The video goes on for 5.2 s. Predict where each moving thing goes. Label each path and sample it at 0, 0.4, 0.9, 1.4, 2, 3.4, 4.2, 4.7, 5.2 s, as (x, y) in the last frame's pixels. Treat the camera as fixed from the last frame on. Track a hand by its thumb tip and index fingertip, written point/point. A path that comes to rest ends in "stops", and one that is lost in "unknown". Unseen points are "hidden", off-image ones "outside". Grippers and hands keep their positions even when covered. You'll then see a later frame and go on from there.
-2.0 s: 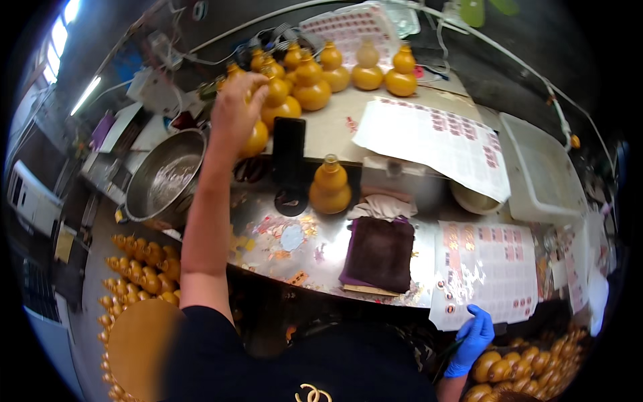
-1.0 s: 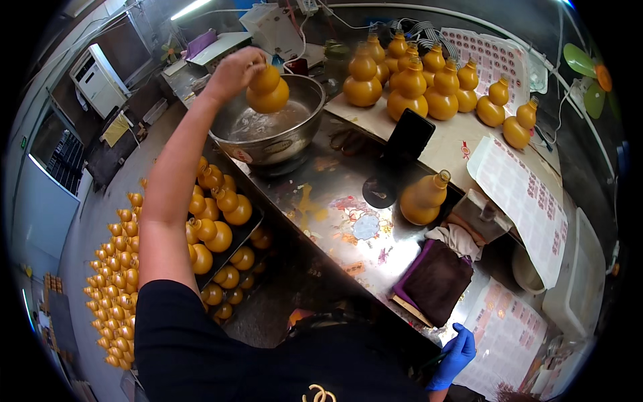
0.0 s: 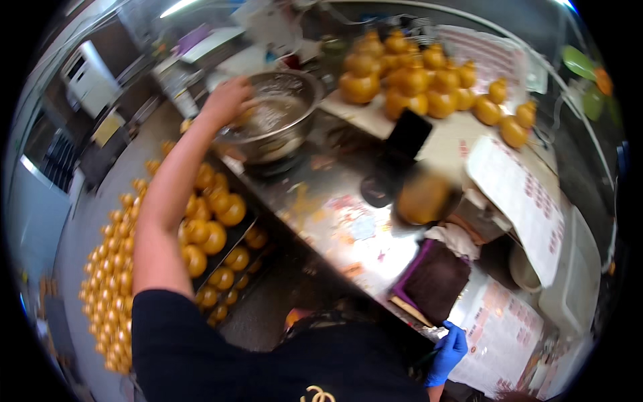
yellow gourd-shaped bottle: (242, 113) (231, 93) (444, 251) (438, 238) (448, 240) (451, 250) stops
green rubber squeegee: (430, 356) (427, 351) (446, 324) (458, 324) outside (466, 331) (448, 322) (446, 323) (463, 305)
decal with barcode and text: hidden hidden hidden hidden (480, 371) (469, 283) (455, 264) stops
left hand: (250, 100)/(248, 95) (208, 64)/(204, 67) (471, 202)/(468, 197) (430, 270)/(451, 235) (440, 272)/(460, 235) (441, 281)/(454, 231) (455, 268)/(454, 227) stops
right hand: (453, 328)/(444, 325) (448, 320)/(440, 316) (438, 286)/(473, 242) (483, 288)/(500, 276) (470, 384)/(478, 377) (476, 285)/(475, 284) (459, 276)/(467, 259) (457, 278)/(467, 259) (491, 288)/(474, 278)

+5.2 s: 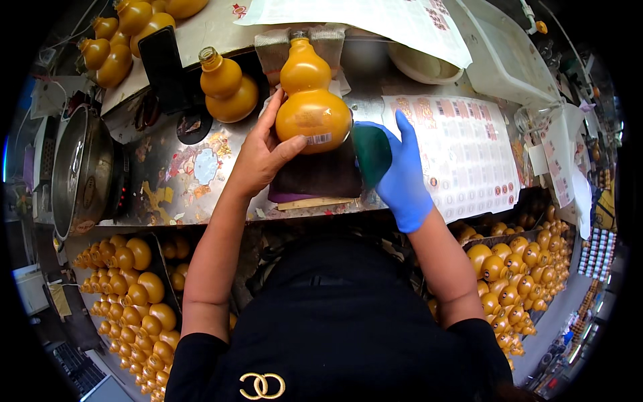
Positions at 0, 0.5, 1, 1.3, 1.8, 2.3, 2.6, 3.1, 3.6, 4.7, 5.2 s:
green rubber squeegee: (372, 155) (348, 150) (316, 163) (318, 163) (377, 142) (366, 162) (367, 161) (389, 136) (370, 146) (369, 154) (367, 152)
left hand: (306, 135)/(284, 91) (310, 139)/(286, 91) (287, 121)/(287, 93) (283, 120)/(289, 93) (302, 124)/(288, 89) (308, 115)/(287, 87) (303, 109)/(288, 87) (297, 95)/(288, 85) (288, 113)/(284, 92) (306, 105)/(294, 82) (287, 101)/(288, 86)
right hand: (390, 113)/(359, 117) (341, 155)/(355, 134) (322, 170)/(310, 146) (310, 164)/(310, 137) (387, 125)/(375, 124) (326, 112)/(330, 107) (330, 103)/(329, 108) (374, 100)/(353, 108) (369, 118)/(353, 113) (321, 108)/(327, 114) (332, 99)/(324, 113)

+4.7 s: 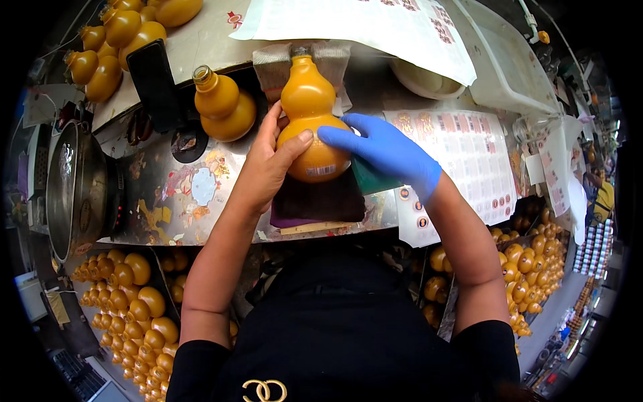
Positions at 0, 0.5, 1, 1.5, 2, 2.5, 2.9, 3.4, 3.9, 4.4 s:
green rubber squeegee: (373, 179) (370, 175) (359, 152) (297, 198) (324, 109) (354, 146) (314, 177) (314, 181) (343, 82) (453, 222)
decal with barcode and text: (318, 155) (319, 155) (320, 154) (322, 150) (321, 152) (319, 151) (318, 145) (306, 144) (305, 149) hidden
left hand: (309, 130)/(294, 100) (288, 125)/(287, 104) (304, 151)/(286, 110) (288, 141)/(294, 109) (302, 140)/(293, 106) (285, 124)/(287, 101) (278, 119)/(291, 102) (270, 122)/(284, 106) (293, 166)/(267, 105) (307, 165)/(284, 110)
right hand: (325, 134)/(328, 133) (336, 122)/(325, 132) (353, 158)/(366, 139) (321, 208)/(301, 194) (322, 115)/(316, 90) (356, 148)/(373, 128) (329, 202)/(308, 195) (327, 211)/(311, 205) (348, 84)/(351, 68) (466, 183)/(461, 175)

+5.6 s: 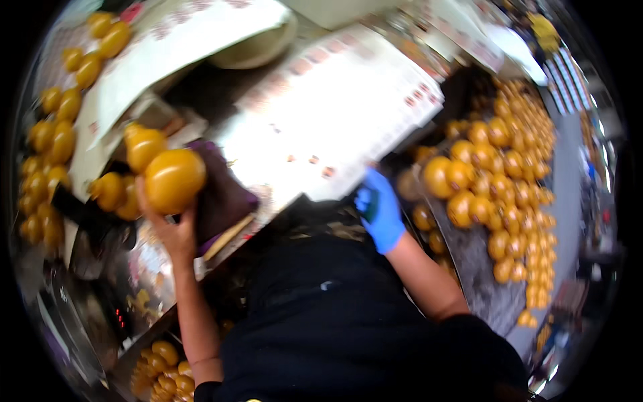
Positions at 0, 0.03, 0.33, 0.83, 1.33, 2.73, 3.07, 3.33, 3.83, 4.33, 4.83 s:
yellow gourd-shaped bottle: (164, 170) (166, 171) (175, 162) (174, 166) (172, 167) (175, 166) stops
green rubber squeegee: (370, 205) (369, 204) (381, 155) (197, 101) (205, 114) (218, 148) (217, 148) (216, 148) (220, 152) (214, 146) (215, 138)
round emblem decal: (370, 166) (368, 161) (349, 103) (152, 150) (155, 144) stops
left hand: (193, 196)/(145, 177) (194, 197)/(145, 179) (204, 195)/(149, 171) (203, 204)/(152, 167) (143, 152)/(144, 138) (147, 147)/(150, 136) (148, 148)/(149, 136) (148, 149)/(149, 136) (147, 147)/(151, 136) (145, 150)/(153, 136) (155, 151)/(151, 137)
right hand: (384, 176)/(383, 183) (389, 179)/(389, 185) (351, 109)/(351, 112) (155, 148)/(161, 131) (140, 116)/(160, 111) (154, 140)/(173, 142) (153, 142)/(173, 142) (153, 140)/(174, 142) (154, 144)/(178, 140) (154, 133)/(173, 142) (147, 141)/(176, 142)

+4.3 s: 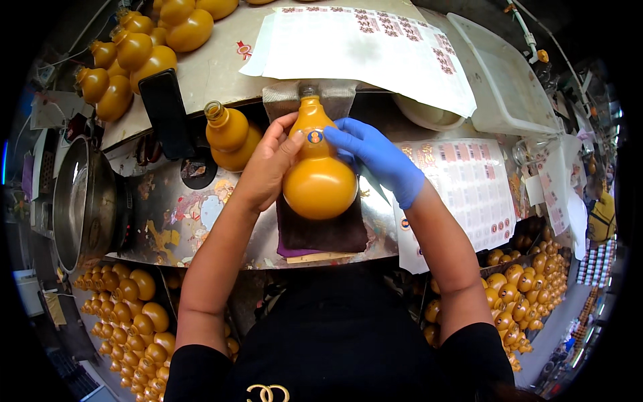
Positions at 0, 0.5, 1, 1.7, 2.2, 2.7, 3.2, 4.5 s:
green rubber squeegee: (373, 182) (371, 172) (372, 189) (371, 142) (318, 108) (321, 161) (327, 168) (330, 99)
left hand: (303, 132)/(306, 118) (316, 143)/(303, 117) (304, 126)/(310, 118) (321, 146)/(311, 119) (322, 149)/(312, 119) (282, 117)/(311, 116) (302, 111)/(312, 115) (289, 120)/(308, 115)
right hand: (328, 128)/(326, 142) (310, 126)/(322, 140) (320, 135)/(322, 138) (393, 114)/(372, 121) (320, 105)/(319, 90) (343, 169)/(332, 170) (339, 167)/(336, 159) (330, 109)/(337, 93)

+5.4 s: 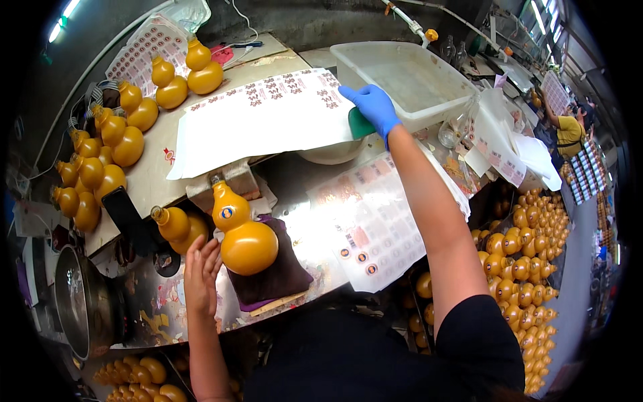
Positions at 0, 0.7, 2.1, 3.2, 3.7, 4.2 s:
green rubber squeegee: (360, 123) (368, 111) (312, 271) (313, 271) (312, 273) (310, 275)
round emblem decal: (227, 213) (227, 213) (237, 197) stops
decal with Chinese characters: (331, 98) (359, 81) (250, 237) stops
left hand: (196, 252)/(202, 237) (201, 263)/(202, 245) (239, 257)/(225, 228) stops
right hand: (339, 90)/(352, 100) (364, 78)/(368, 81) (263, 236)/(268, 221) (268, 244)/(268, 218) stops

